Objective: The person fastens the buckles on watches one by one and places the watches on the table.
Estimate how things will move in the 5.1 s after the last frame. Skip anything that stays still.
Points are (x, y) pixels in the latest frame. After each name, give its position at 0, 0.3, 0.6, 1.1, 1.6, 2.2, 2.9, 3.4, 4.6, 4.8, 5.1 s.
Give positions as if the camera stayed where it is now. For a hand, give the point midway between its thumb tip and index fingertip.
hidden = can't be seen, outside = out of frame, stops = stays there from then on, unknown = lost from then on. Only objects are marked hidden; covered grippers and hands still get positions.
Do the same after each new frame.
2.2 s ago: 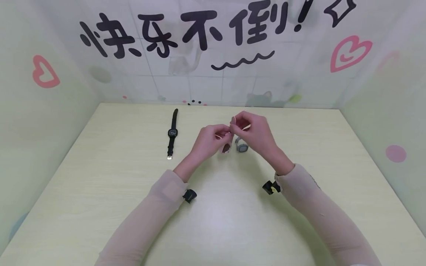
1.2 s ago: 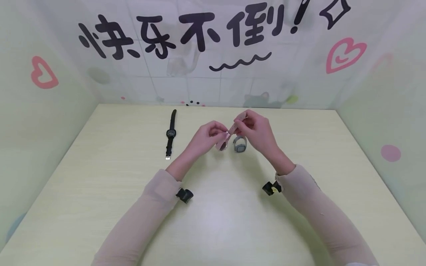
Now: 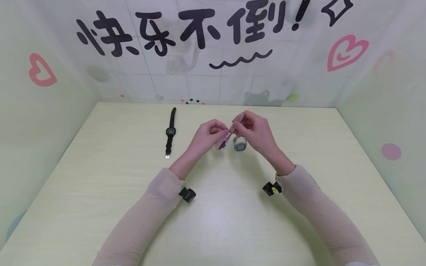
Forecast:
right hand: (228, 123) (227, 124) (227, 125) (226, 125) (226, 127) (223, 131) (222, 133) (223, 131) (217, 134) stops

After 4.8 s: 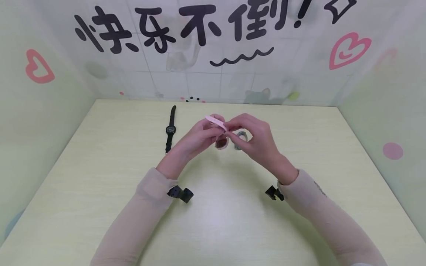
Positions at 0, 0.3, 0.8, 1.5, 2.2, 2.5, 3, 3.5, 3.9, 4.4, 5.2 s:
pink wristwatch: (221, 137) (222, 136) (222, 135) (229, 128) (226, 129) (226, 128) (229, 125) (228, 127) (227, 128) (226, 130) (224, 133)
right hand: (219, 130) (220, 130) (219, 131) (227, 126) (223, 128) (226, 125) (229, 123) (226, 125) (225, 127) (225, 130) (224, 133)

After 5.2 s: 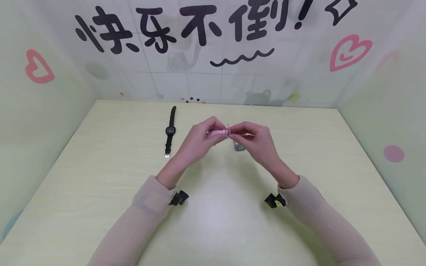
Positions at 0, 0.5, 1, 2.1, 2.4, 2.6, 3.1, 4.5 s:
right hand: (224, 134) (225, 131) (228, 124) (226, 124) (226, 126) (226, 127) (225, 130) (221, 133)

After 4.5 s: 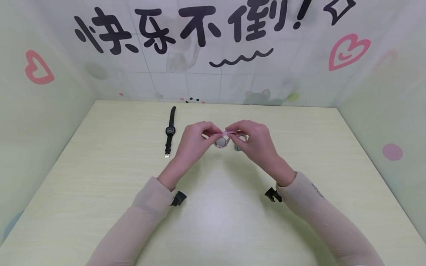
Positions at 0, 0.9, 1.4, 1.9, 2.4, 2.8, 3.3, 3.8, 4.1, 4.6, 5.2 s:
left hand: (217, 135) (215, 136) (215, 137) (211, 136) (208, 136) (209, 135) (215, 136) (215, 134) (214, 133) (215, 133) (219, 135)

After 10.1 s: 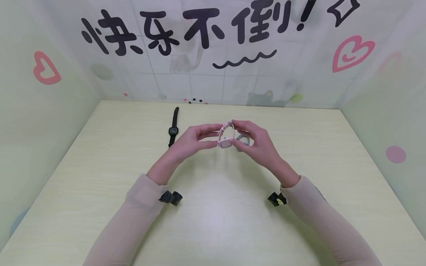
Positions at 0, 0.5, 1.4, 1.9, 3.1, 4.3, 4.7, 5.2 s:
pink wristwatch: (226, 137) (225, 137) (224, 134) (224, 133) (223, 134) (220, 141) (219, 143) (220, 144)
left hand: (215, 134) (214, 133) (212, 130) (212, 129) (212, 131) (212, 139) (211, 141) (205, 137)
right hand: (225, 132) (224, 132) (222, 130) (221, 130) (220, 132) (215, 142) stops

